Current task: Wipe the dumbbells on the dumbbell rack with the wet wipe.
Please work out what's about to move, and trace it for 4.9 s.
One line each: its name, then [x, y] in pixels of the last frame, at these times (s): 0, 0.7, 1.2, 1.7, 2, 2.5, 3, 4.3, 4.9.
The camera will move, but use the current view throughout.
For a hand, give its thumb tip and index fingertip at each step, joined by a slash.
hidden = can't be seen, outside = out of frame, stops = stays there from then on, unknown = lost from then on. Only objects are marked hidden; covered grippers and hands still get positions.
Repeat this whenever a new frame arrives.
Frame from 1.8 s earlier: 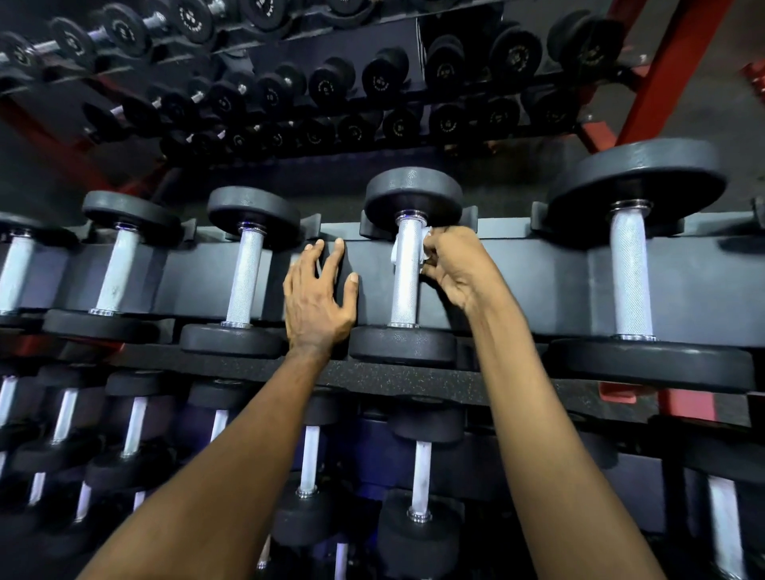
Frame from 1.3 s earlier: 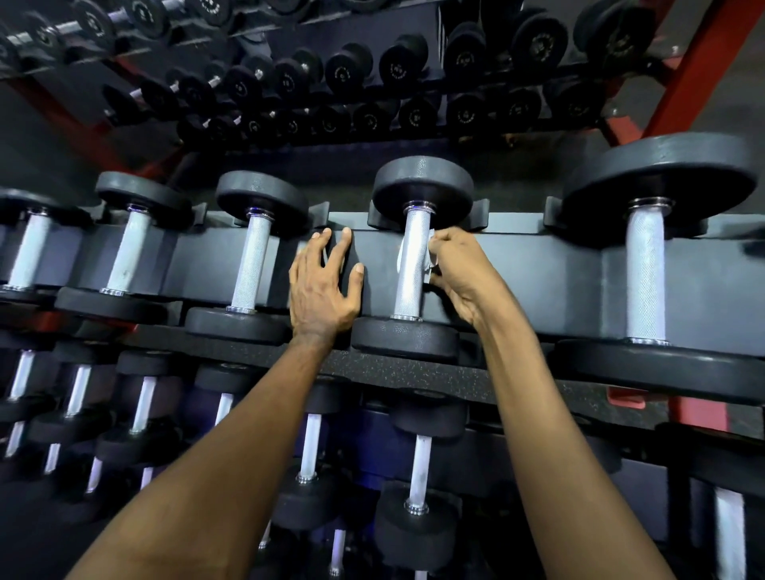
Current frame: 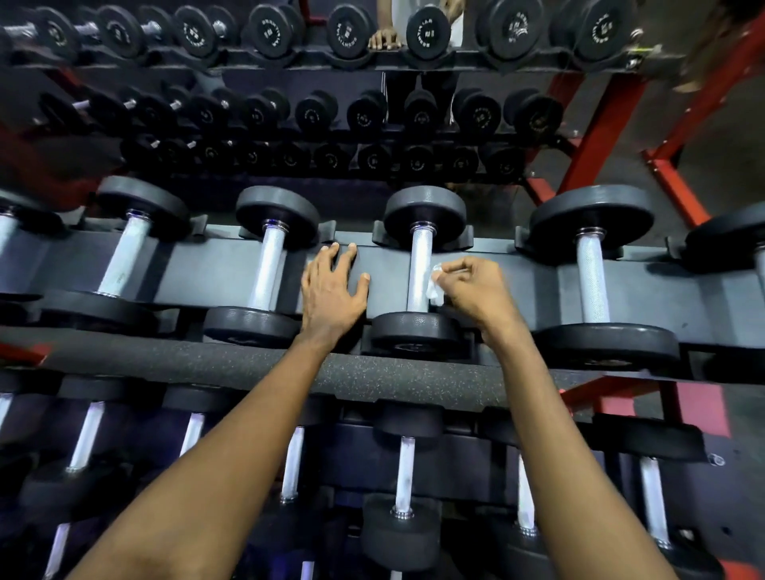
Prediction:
small white wet wipe: [435, 287] [301, 263] [250, 292] [254, 293] [274, 293] [261, 280] [252, 275] [261, 244] [253, 284]
left hand: [363, 278]/[350, 251] [225, 267]/[234, 252] [231, 272]/[229, 250] [231, 271]/[229, 251] [231, 269]/[231, 252] [229, 268]/[233, 247] stops
right hand: [434, 274]/[438, 274] [295, 272]/[299, 265] [251, 293]/[251, 287] [260, 288]/[258, 286] [283, 300]/[268, 297] [260, 276]/[264, 268] [247, 280]/[255, 280] [270, 246]/[266, 242] [258, 280]/[249, 275]

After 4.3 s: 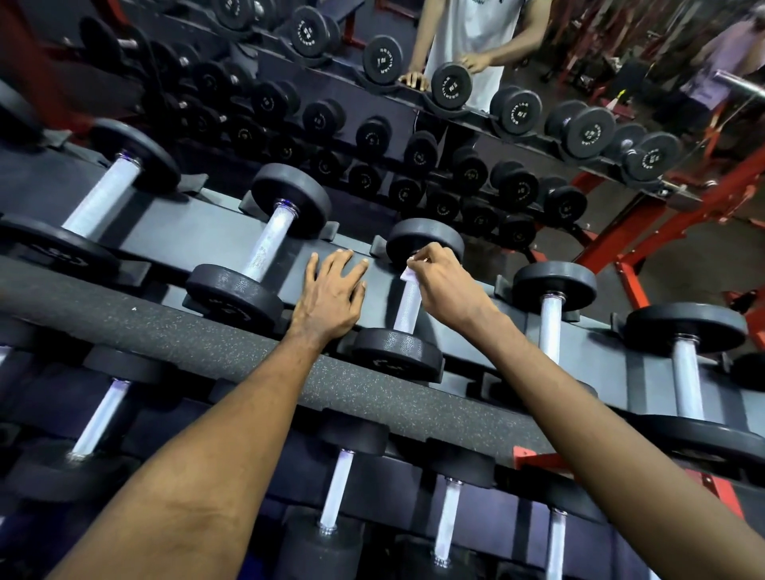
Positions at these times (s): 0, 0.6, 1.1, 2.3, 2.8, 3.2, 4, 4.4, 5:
small white wet wipe: [411, 273] [406, 312] [414, 319] [426, 282] [432, 286] [429, 285] [418, 319] [415, 319] [416, 326]
right hand: [425, 278]/[413, 271] [413, 308]/[403, 301] [417, 324]/[421, 320] [434, 283]/[431, 277] [433, 290]/[427, 277] [431, 298]/[414, 285] [420, 327]/[412, 319] [416, 320]/[420, 318] [413, 329]/[416, 321]

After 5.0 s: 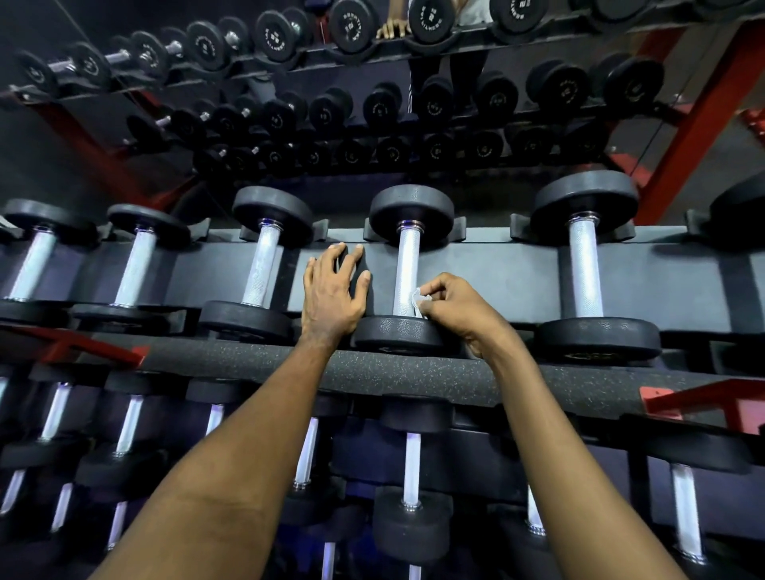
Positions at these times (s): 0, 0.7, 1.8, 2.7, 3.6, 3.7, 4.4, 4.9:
small white wet wipe: [420, 301] [353, 269] [248, 285] [242, 281] [247, 283] [248, 251] [254, 269] [243, 286]
left hand: [362, 273]/[355, 251] [255, 250]/[258, 250] [222, 268]/[221, 244] [221, 267]/[219, 244] stops
right hand: [417, 304]/[418, 296] [356, 267]/[354, 260] [251, 276]/[247, 270] [242, 285]/[249, 281] [242, 273]/[250, 276] [245, 250]/[261, 256] [248, 269]/[258, 274] [247, 282]/[242, 283]

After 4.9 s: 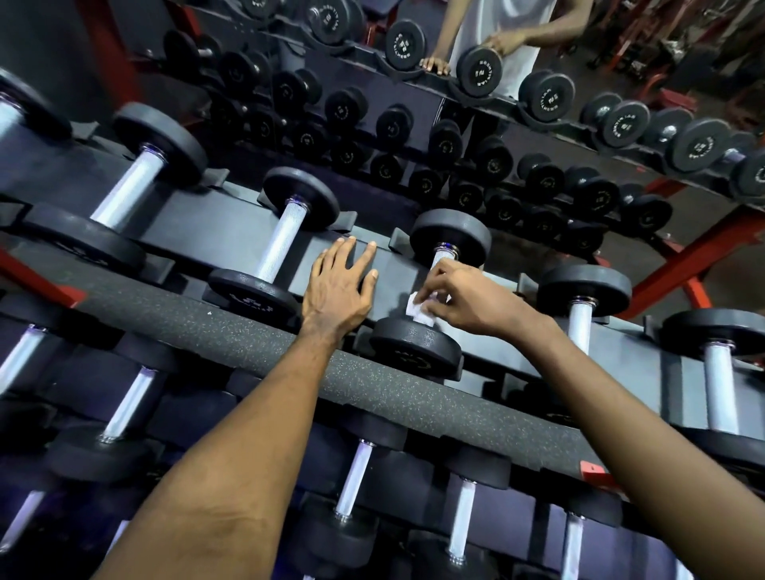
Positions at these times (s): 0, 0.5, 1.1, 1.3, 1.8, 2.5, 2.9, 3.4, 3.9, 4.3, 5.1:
small white wet wipe: [418, 307] [421, 304] [444, 263] [440, 265] [428, 305] [433, 313] [446, 285] [448, 279] [424, 301] [424, 311] [440, 319]
left hand: [372, 270]/[366, 241] [380, 274]/[367, 244] [388, 265]/[366, 251] stops
right hand: [426, 305]/[416, 304] [432, 303]/[423, 296] [452, 269]/[445, 265] [447, 275]/[441, 271] [432, 309]/[432, 302] [439, 309]/[441, 306] [450, 291]/[450, 285] [451, 279]/[438, 268] [434, 311]/[421, 302] [433, 320]/[420, 318] [436, 327]/[437, 318]

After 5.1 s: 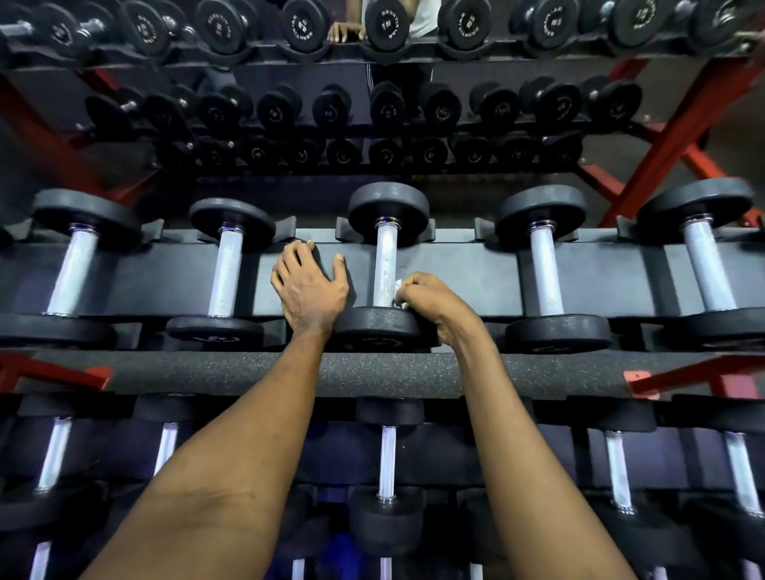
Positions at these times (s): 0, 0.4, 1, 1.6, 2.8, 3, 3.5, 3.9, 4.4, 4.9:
small white wet wipe: [399, 293] [398, 288] [391, 244] [229, 265] [233, 299] [238, 296] [215, 285] [212, 297] [218, 287] [212, 256]
left hand: [335, 257]/[308, 252] [334, 257]/[311, 251] [314, 256]/[299, 252] [185, 279]/[188, 265] [183, 276]/[176, 255] stops
right hand: [398, 302]/[397, 293] [402, 290]/[400, 287] [389, 240]/[388, 240] [234, 272]/[231, 269] [237, 304]/[231, 298] [244, 308]/[229, 299] [219, 284]/[217, 278] [205, 293]/[212, 295] [216, 273]/[227, 278] [216, 246]/[224, 251]

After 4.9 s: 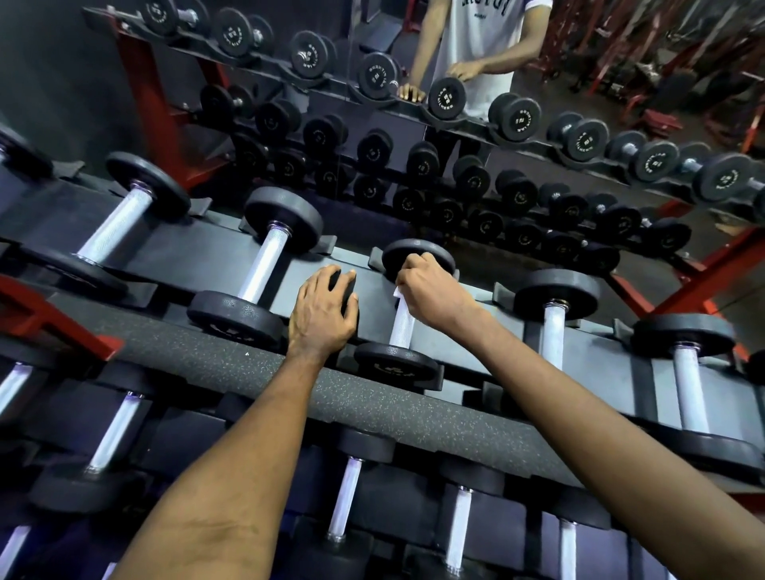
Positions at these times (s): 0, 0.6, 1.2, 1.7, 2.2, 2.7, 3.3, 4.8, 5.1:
small white wet wipe: [399, 291] [403, 303] [400, 320] [401, 332] [417, 316] [422, 291] [415, 308] [411, 343] [412, 334]
right hand: [409, 283]/[411, 289] [407, 301]/[402, 300] [402, 321]/[398, 318] [407, 330]/[407, 325] [420, 309]/[420, 306] [416, 299]/[411, 286] [415, 316]/[397, 302] [418, 339]/[414, 332] [425, 331]/[420, 328]

